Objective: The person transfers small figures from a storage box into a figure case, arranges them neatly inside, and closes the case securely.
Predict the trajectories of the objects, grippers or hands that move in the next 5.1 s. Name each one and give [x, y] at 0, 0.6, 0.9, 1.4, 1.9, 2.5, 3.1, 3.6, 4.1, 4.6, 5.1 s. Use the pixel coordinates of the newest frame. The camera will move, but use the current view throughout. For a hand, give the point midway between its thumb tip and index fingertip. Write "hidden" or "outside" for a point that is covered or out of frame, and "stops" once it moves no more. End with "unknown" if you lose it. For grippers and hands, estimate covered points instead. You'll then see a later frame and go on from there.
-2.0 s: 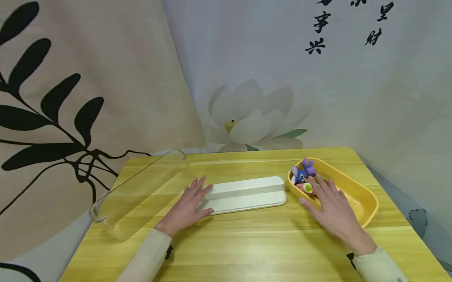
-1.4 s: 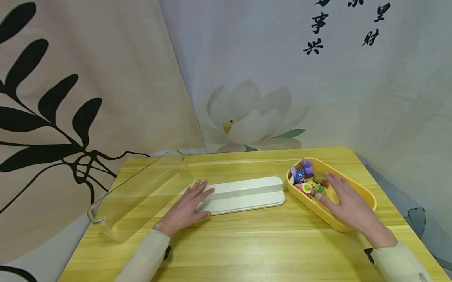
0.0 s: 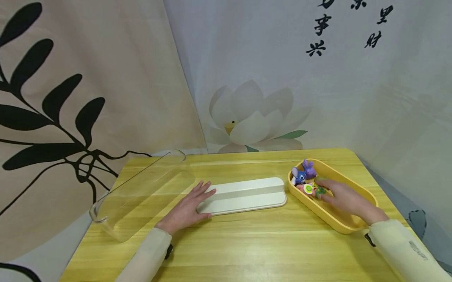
pink bear figure with yellow and green base: [319, 191] [319, 193] [319, 194] [321, 196] [334, 193] [319, 190] [280, 186] [246, 194] [219, 200] [214, 202] [209, 202]
right hand: [312, 188] [317, 187] [312, 187] [314, 196] [327, 193] [311, 188] [273, 185] [238, 193] [212, 200] [207, 203] [203, 203]

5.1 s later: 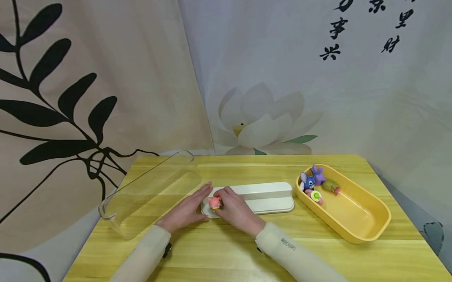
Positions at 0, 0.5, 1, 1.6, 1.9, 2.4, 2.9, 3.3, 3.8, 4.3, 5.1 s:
right hand: [210, 204] [210, 205] [216, 204] [255, 195] [281, 191] [315, 188] [329, 179] [325, 166] [314, 166] [311, 169] [310, 176]

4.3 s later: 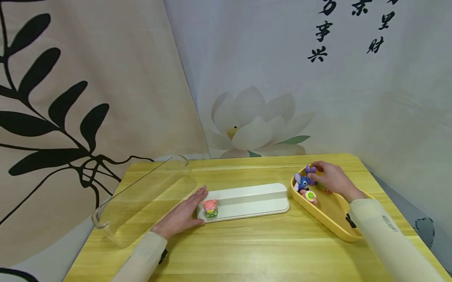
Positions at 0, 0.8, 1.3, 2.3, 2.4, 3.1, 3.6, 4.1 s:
purple rabbit figure: [311, 173] [311, 173] [314, 174] [313, 169] [311, 170] [291, 179] [266, 191] [250, 198]
right hand: [305, 170] [305, 176] [309, 175] [308, 166] [306, 167] [287, 178] [263, 190] [246, 194]

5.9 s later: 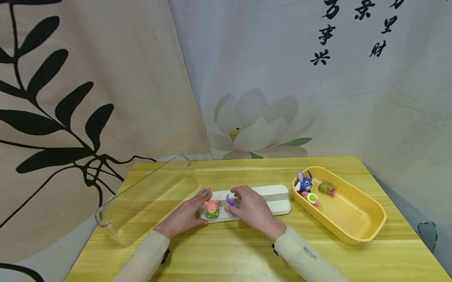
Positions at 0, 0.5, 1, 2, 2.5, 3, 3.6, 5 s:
right hand: [224, 199] [225, 199] [228, 199] [228, 196] [225, 197] [224, 198] [229, 192] [297, 187]

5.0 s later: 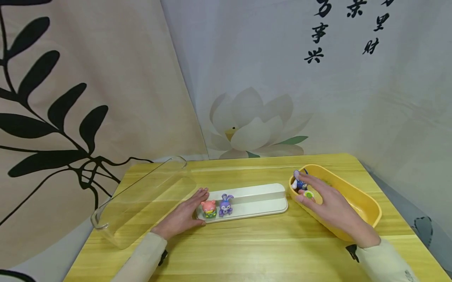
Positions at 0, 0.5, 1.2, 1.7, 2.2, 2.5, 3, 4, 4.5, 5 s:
right hand: [293, 185] [308, 168] [302, 163] [301, 169] [300, 174] [296, 177] [299, 179] [301, 187] [302, 184] [304, 179]

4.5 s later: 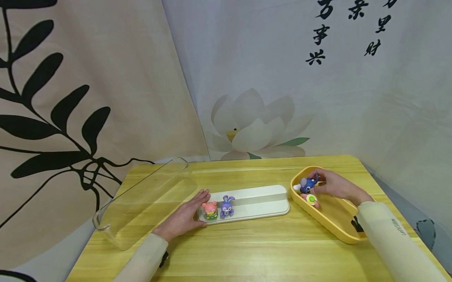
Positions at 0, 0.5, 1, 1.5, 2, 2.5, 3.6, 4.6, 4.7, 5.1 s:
blue Stitch figure: [307, 185] [308, 182] [307, 180] [300, 180] [290, 184] [275, 190] [257, 200] [248, 205] stops
right hand: [304, 185] [305, 181] [305, 180] [299, 181] [289, 185] [274, 191] [255, 200] [247, 206] stops

